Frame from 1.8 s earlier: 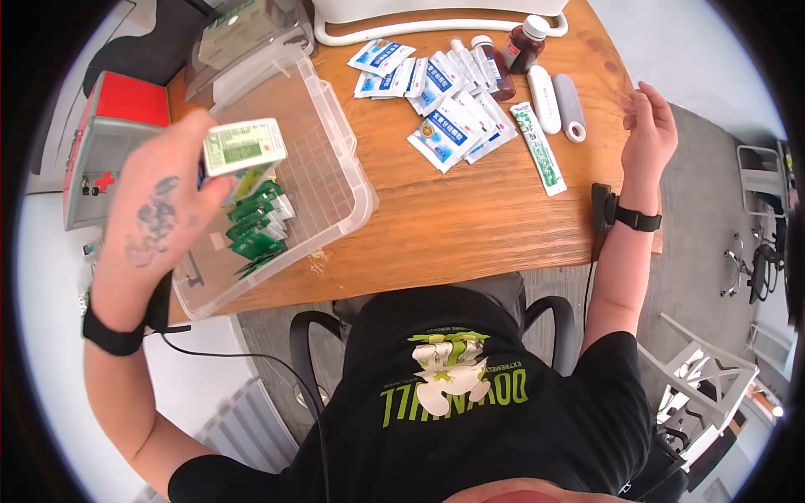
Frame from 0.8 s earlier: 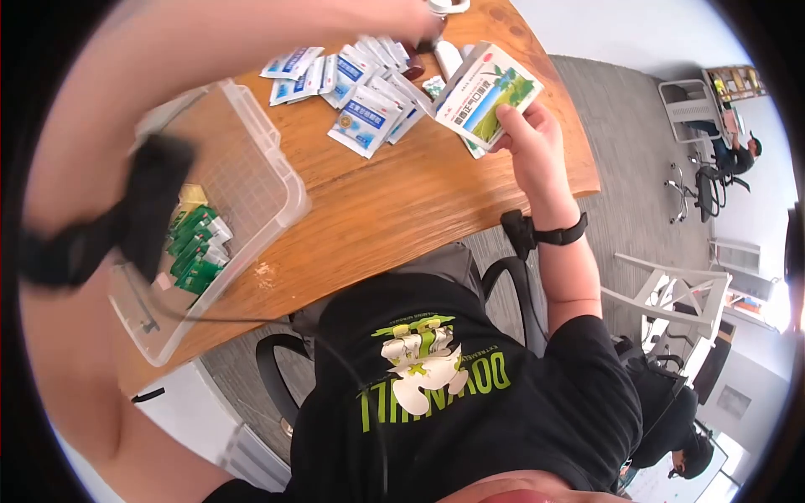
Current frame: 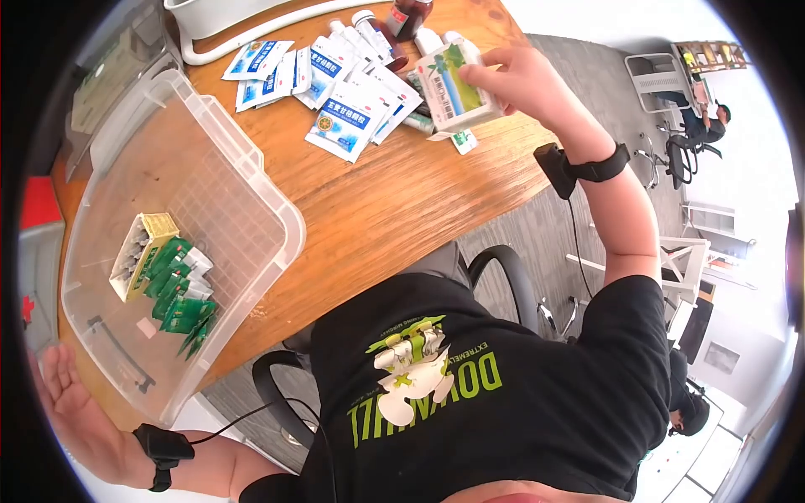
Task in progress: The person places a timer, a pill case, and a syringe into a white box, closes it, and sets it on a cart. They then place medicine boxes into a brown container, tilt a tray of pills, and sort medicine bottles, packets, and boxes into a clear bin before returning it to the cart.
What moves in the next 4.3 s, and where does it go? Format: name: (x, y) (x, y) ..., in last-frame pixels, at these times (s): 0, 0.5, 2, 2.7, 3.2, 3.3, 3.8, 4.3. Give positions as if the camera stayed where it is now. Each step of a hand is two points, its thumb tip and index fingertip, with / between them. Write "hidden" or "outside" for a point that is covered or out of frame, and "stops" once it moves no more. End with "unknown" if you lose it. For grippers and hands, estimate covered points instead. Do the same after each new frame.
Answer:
white and green landscape medicine box: (455, 86) (469, 113) (491, 83) (518, 93) (498, 44) (496, 46) (485, 39) (485, 39)
yellow medicine box: (141, 251) (141, 251) (141, 251) (141, 251) (141, 251) (141, 251) (141, 251) (150, 236)
right hand: (460, 71)/(478, 78) (487, 108)/(491, 104) (520, 77)/(493, 65) (539, 98)/(517, 94) (531, 44)/(518, 45) (529, 48)/(517, 45) (533, 44)/(519, 39) (535, 45)/(519, 41)

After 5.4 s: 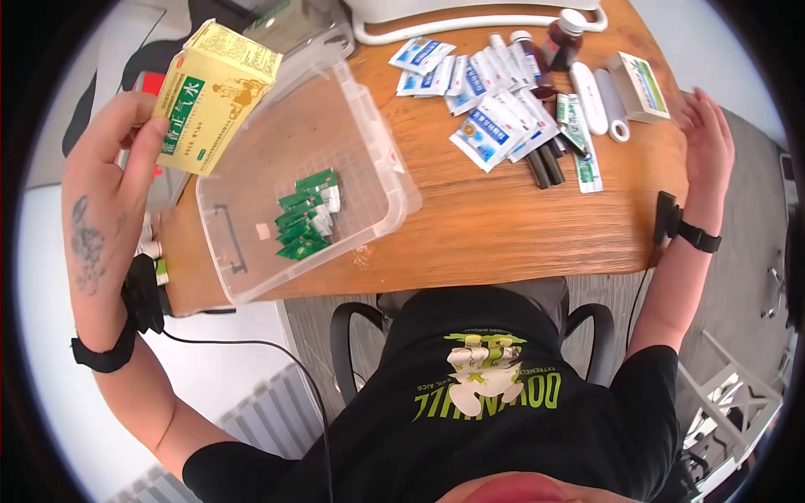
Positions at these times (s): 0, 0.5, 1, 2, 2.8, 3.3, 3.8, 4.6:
yellow medicine box: (214, 98) (478, 82) (516, 83) (474, 71) (529, 96) (656, 57) (611, 70) (606, 56)
left hand: (160, 120)/(156, 118) (470, 48)/(463, 32) (500, 95)/(538, 45) (470, 65)/(479, 48) (491, 100)/(521, 52) (328, 95)/outside (206, 212)/(191, 139) (287, 243)/(314, 172)
right hand: (700, 101)/(690, 87) (569, 108)/(541, 58) (567, 84)/(544, 93) (573, 89)/(553, 72) (589, 95)/(562, 81) (671, 102)/(682, 65) (652, 80)/(664, 73) (689, 103)/(692, 91)

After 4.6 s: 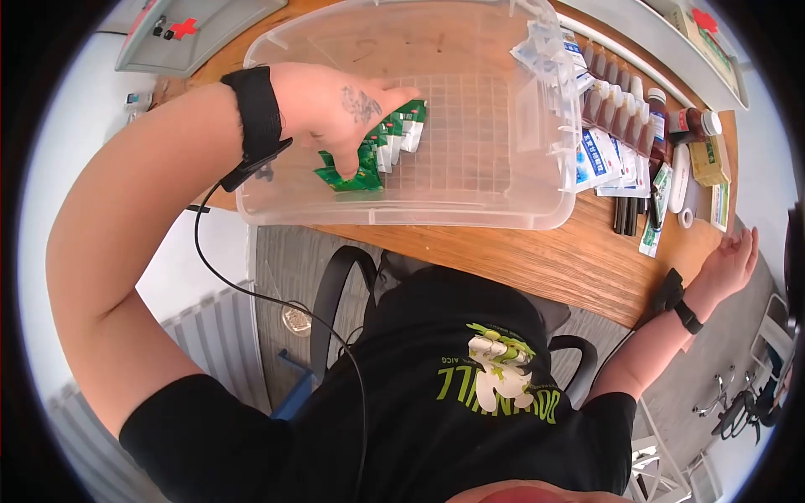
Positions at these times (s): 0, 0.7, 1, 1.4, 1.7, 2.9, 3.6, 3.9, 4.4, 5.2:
bunch of green sachets: (375, 148) (372, 157) (375, 158) outside (627, 42) (647, 103) (631, 99) stops
clear plastic bin with red cross: (413, 119) (413, 119) (413, 119) (413, 119) (413, 119) (413, 119) (413, 119) (396, 108) (225, 31) outside
left hand: (338, 164)/(402, 96) (366, 157)/(377, 134) (374, 138)/(381, 124) outside (649, 25)/(649, 18) (686, 95)/(684, 87) (418, 144)/(482, 71) (358, 232)/(374, 193) (186, 142)/(169, 131) unknown
right hand: (745, 234)/(751, 226) (742, 235)/(748, 228) (744, 236)/(749, 230) (751, 246)/(753, 239) (745, 241)/(748, 232) (734, 225)/(737, 216) (735, 230)/(739, 223) (738, 235)/(741, 227) (744, 259)/(749, 249) (704, 285)/(714, 277)

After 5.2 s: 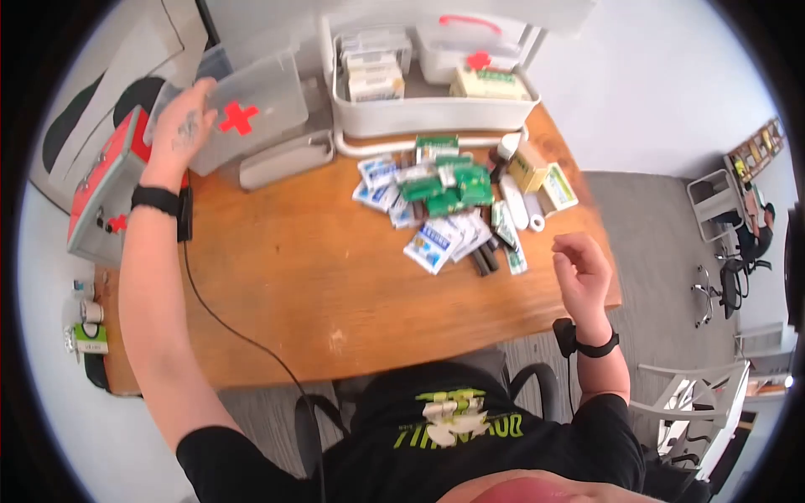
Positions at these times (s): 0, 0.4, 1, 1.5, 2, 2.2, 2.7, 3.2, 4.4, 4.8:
white and green landscape medicine box: (376, 87) (376, 87) (376, 87) (372, 88) (373, 89) (373, 89) (373, 89) (370, 84) (333, 246) (328, 245)
white and green landscape medicine box: (375, 73) (375, 73) (375, 73) (368, 73) (370, 73) (370, 73) (370, 74) (367, 69) (340, 216) (339, 217)
left hand: (209, 111)/(211, 82) (208, 107)/(205, 73) (313, 247)/(323, 226) (313, 253)/(329, 237) (312, 252)/(328, 236) (312, 252)/(327, 235) (313, 251)/(328, 234) (315, 250)/(330, 234) (348, 272)/(303, 212) (357, 271)/(291, 215)
right hand: (558, 254)/(558, 243) (531, 188)/(531, 176) (428, 94)/(423, 68) (387, 95)/(371, 66) (387, 99)/(369, 63) (387, 99)/(372, 61) (387, 102)/(366, 60) (391, 83)/(370, 53) (352, 246)/(364, 197) (372, 239)/(358, 211)

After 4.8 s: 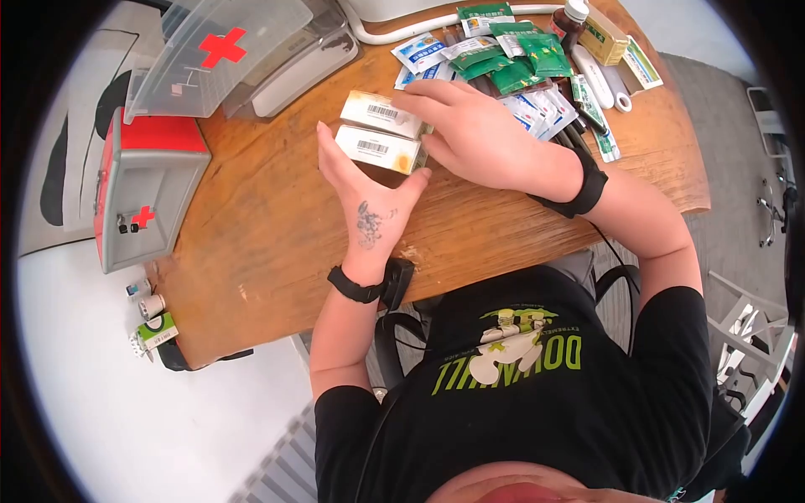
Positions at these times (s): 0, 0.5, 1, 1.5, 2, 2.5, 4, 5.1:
white and green landscape medicine box: (377, 151) (348, 156) (355, 157) (362, 156) (436, 155) (449, 139) (418, 154) (418, 154)
white and green landscape medicine box: (382, 114) (393, 100) (400, 95) (379, 88) stops
white and green landscape medicine box: outside outside outside outside outside outside outside (438, 28)
left hand: (421, 174)/(320, 128) (381, 173)/(293, 134) (388, 179)/(303, 132) (396, 180)/(313, 130) (455, 175)/(436, 111) (473, 157)/(435, 109) (327, 160)/(319, 145) (335, 156)/(329, 143)
right hand: (433, 132)/(405, 101) (421, 104)/(429, 84) (431, 136)/(444, 121) (438, 127)/(421, 110) (521, 82)/(507, 71) (528, 86)/(519, 76) outside (443, 20)/(464, 18)

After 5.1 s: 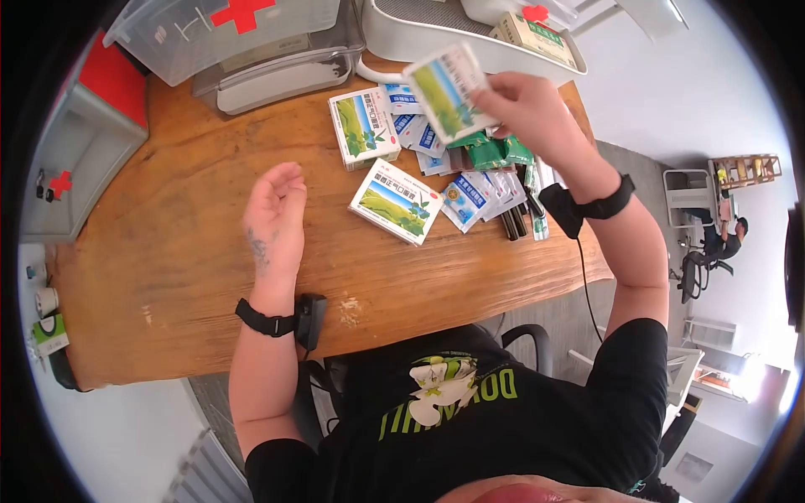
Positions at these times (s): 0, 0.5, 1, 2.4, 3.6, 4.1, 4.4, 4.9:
white and green landscape medicine box: (452, 93) (428, 136) (420, 138) (397, 133) stops
left hand: (297, 185)/(293, 168) (310, 189)/(303, 167) (332, 196)/(316, 161) (364, 242)/(337, 165) (285, 193)/(266, 162) (288, 196)/(276, 163) stops
right hand: (472, 92)/(479, 94) (436, 142)/(455, 131) (425, 147)/(445, 143) (421, 188)/(399, 160) outside outside outside outside

